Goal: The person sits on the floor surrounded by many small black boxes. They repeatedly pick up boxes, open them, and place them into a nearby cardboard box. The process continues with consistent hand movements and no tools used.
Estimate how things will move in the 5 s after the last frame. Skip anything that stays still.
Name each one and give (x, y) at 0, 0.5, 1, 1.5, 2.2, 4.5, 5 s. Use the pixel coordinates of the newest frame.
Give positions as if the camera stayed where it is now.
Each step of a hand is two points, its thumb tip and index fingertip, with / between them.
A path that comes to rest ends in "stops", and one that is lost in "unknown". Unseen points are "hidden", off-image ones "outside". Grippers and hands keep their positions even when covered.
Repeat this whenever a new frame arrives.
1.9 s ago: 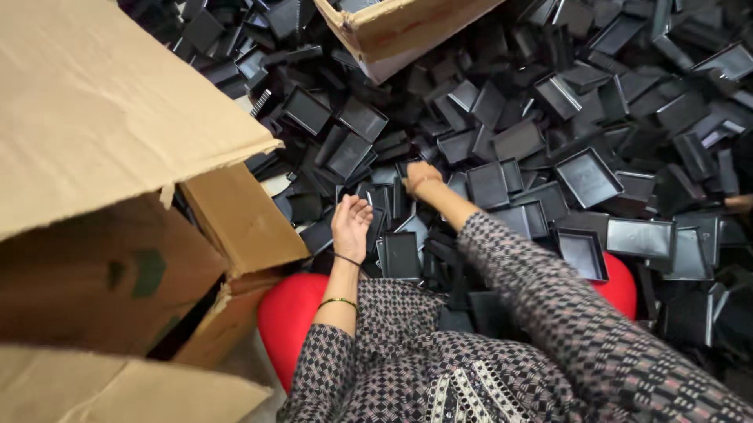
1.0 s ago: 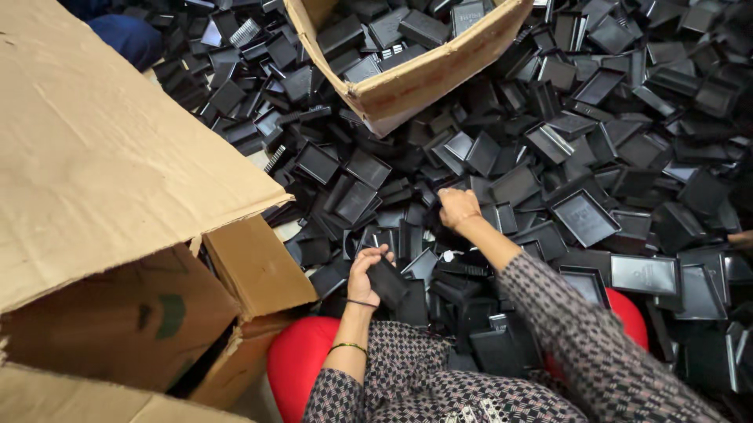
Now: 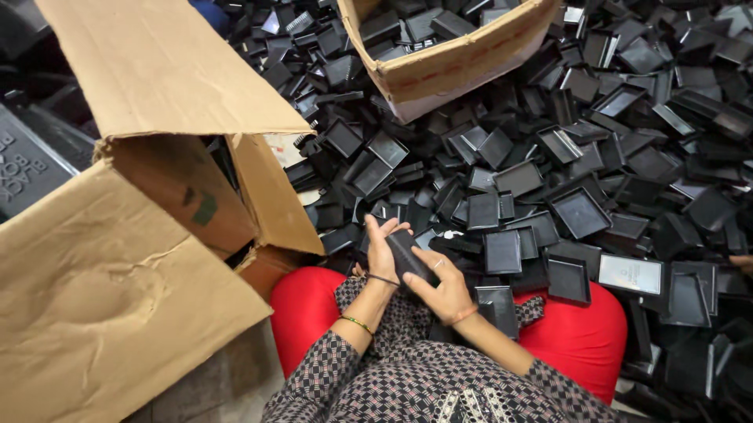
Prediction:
left hand: (364, 219)/(396, 219) (384, 230)/(382, 250) (324, 196)/(346, 194) (343, 206)/(326, 210) (467, 236)/(469, 226) (339, 162)/(322, 165) (438, 197)/(427, 197)
right hand: (406, 281)/(414, 249) (417, 284)/(424, 264) (433, 69)/(443, 58) (375, 222)/(348, 192) (513, 261)/(531, 213) (514, 259)/(530, 226) (509, 240)/(531, 210)

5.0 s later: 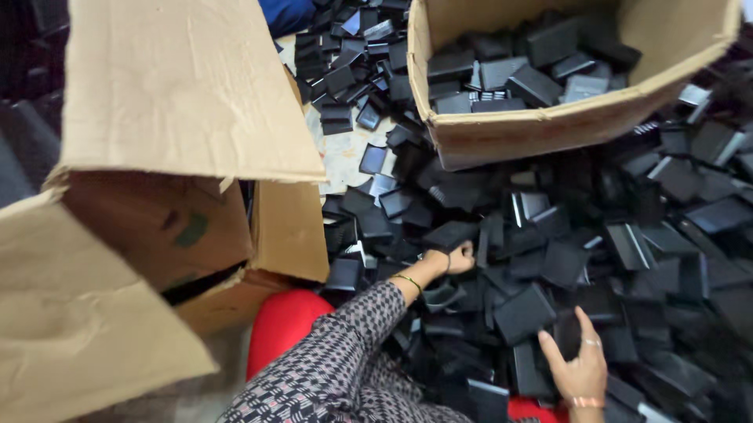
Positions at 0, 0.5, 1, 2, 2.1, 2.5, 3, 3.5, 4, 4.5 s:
black plastic box half: hidden hidden hidden (421, 379) (427, 379) (412, 356) (418, 368) (411, 352) (402, 379) hidden
black plastic box lid: hidden hidden (450, 332) (473, 334) (467, 346) (436, 351) (427, 360) (418, 349) (405, 377) hidden
left hand: (477, 256)/(465, 250) (499, 322)/(484, 304) (435, 307)/(443, 298) (436, 316)/(443, 339) (442, 323)/(455, 337) (390, 298)/(429, 305) (432, 341)/(428, 308) (413, 341)/(417, 300) (399, 344)/(394, 340) (368, 332)/(375, 330)
right hand: (543, 336)/(580, 310) (539, 321)/(572, 298) (451, 374)/(457, 353) (515, 347)/(515, 333) (500, 355)/(499, 340) (424, 386)/(448, 349) (412, 400)/(432, 361) (436, 376)/(437, 351) (410, 402)/(431, 363) unknown

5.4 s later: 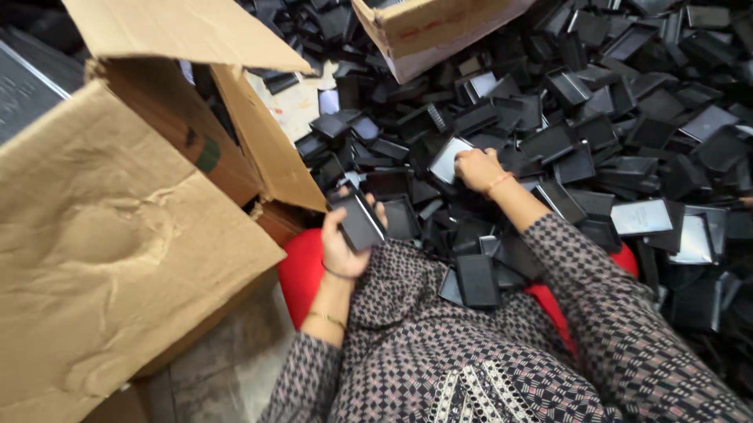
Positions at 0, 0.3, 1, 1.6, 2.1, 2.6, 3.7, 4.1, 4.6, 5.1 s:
black plastic box half: (359, 221) (379, 259) (410, 259) (416, 240) (414, 242) (405, 235) hidden hidden hidden hidden
black plastic box lid: (451, 161) (460, 179) (420, 216) (419, 231) (419, 235) (408, 230) hidden hidden hidden hidden
left hand: (339, 210)/(346, 192) (361, 236)/(367, 230) (409, 216)/(413, 215) (402, 213)/(405, 203) (384, 215)/(404, 207) (404, 217)/(393, 196) (384, 213)/(383, 213) (391, 221)/(389, 218) (416, 257)/(417, 256) (431, 254)/(432, 252)
right hand: (460, 171)/(455, 167) (460, 195)/(460, 188) (422, 249)/(443, 206) (420, 259)/(427, 220) (421, 264)/(428, 226) (425, 247)/(422, 219) unknown

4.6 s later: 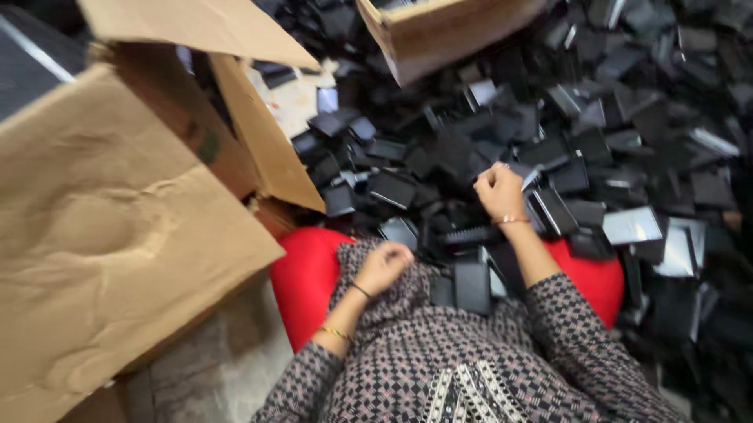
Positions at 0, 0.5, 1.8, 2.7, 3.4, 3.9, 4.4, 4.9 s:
black plastic box half: hidden hidden (408, 266) (400, 234) hidden hidden hidden hidden
black plastic box lid: hidden hidden (420, 224) (404, 229) hidden hidden hidden hidden
left hand: (409, 259)/(409, 258) (424, 257)/(424, 255) (408, 222)/(416, 220) (365, 201)/(394, 208) (342, 179)/(372, 180) (383, 182)/(397, 191) (404, 205)/(404, 199) (403, 216)/(396, 206)
right hand: (477, 177)/(482, 181) (441, 201)/(434, 184) (437, 220)/(435, 208) (419, 257)/(424, 229) unknown

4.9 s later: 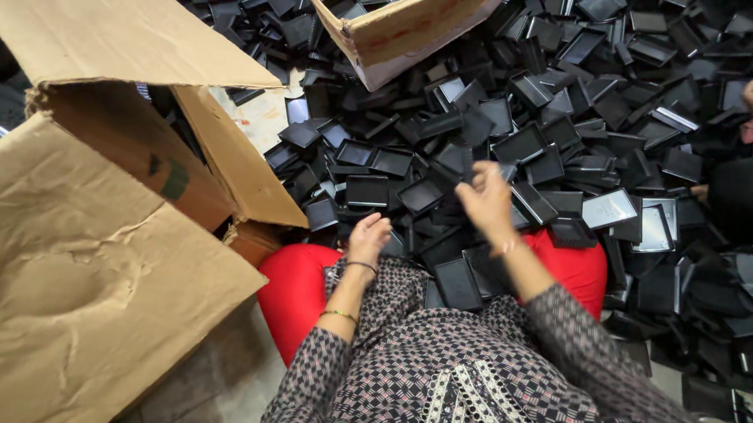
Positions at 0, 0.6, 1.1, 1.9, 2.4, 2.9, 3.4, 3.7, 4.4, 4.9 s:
black plastic box half: hidden (342, 254) (404, 252) (386, 229) (396, 249) hidden hidden hidden hidden hidden
black plastic box lid: hidden (406, 194) (414, 217) (389, 223) (399, 244) hidden hidden hidden hidden hidden
black plastic box half: hidden hidden hidden hidden hidden hidden (415, 185) (369, 243) (402, 253) (372, 239)
black plastic box lid: hidden hidden hidden hidden hidden hidden hidden hidden (409, 211) (377, 233)
left hand: (387, 220)/(379, 210) (327, 236)/(321, 228) (403, 208)/(404, 214) (386, 213)/(380, 188) (389, 228)/(389, 230) (353, 220)/(359, 218) (383, 229)/(364, 217) (362, 221)/(354, 205) (401, 214)/(408, 209) (332, 208)/(359, 202)
right hand: (452, 191)/(465, 172) (416, 209)/(417, 200) (412, 224)/(419, 198) (405, 233)/(394, 221) (413, 254)/(409, 230) (419, 52)/(426, 49) (405, 199)/(409, 184) (381, 190)/(379, 174) (423, 219)/(424, 199) (380, 258)/(382, 225)

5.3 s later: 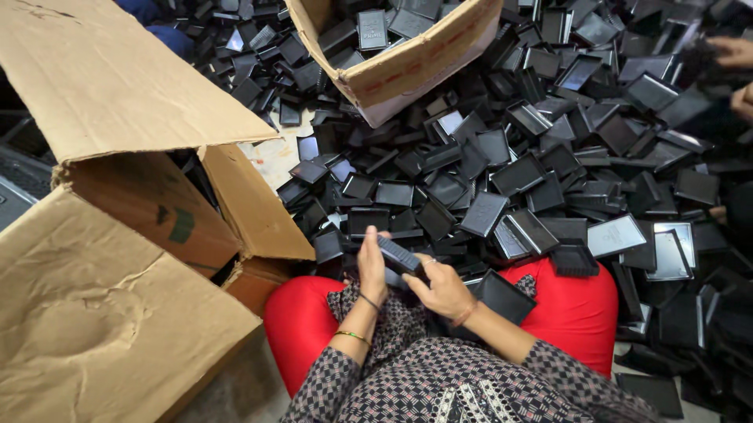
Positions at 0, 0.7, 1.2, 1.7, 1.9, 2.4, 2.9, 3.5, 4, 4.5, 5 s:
black plastic box half: hidden hidden (383, 240) (374, 260) (381, 261) (403, 275) (381, 257) (387, 249) (397, 262) hidden hidden
black plastic box lid: hidden hidden hidden hidden (391, 197) (400, 228) (385, 250) (390, 244) (398, 257) hidden hidden
left hand: (365, 229)/(381, 244) (327, 236)/(357, 235) (356, 234)/(362, 226) (360, 234)/(362, 228) (367, 231)/(372, 230) (397, 231)/(403, 229) (344, 225)/(371, 220) (382, 235)/(373, 214) (376, 232)/(377, 246) (347, 233)/(365, 235) (362, 237)/(377, 242)
right hand: (405, 279)/(411, 256) (403, 107)/(408, 97) (399, 231)/(399, 228) (395, 206)/(390, 199) (398, 202)/(399, 197) (410, 253)/(418, 219) (392, 274)/(393, 245) (408, 250)/(403, 241) (408, 264)/(403, 250) (411, 43)/(430, 26) (458, 217)/(455, 210)

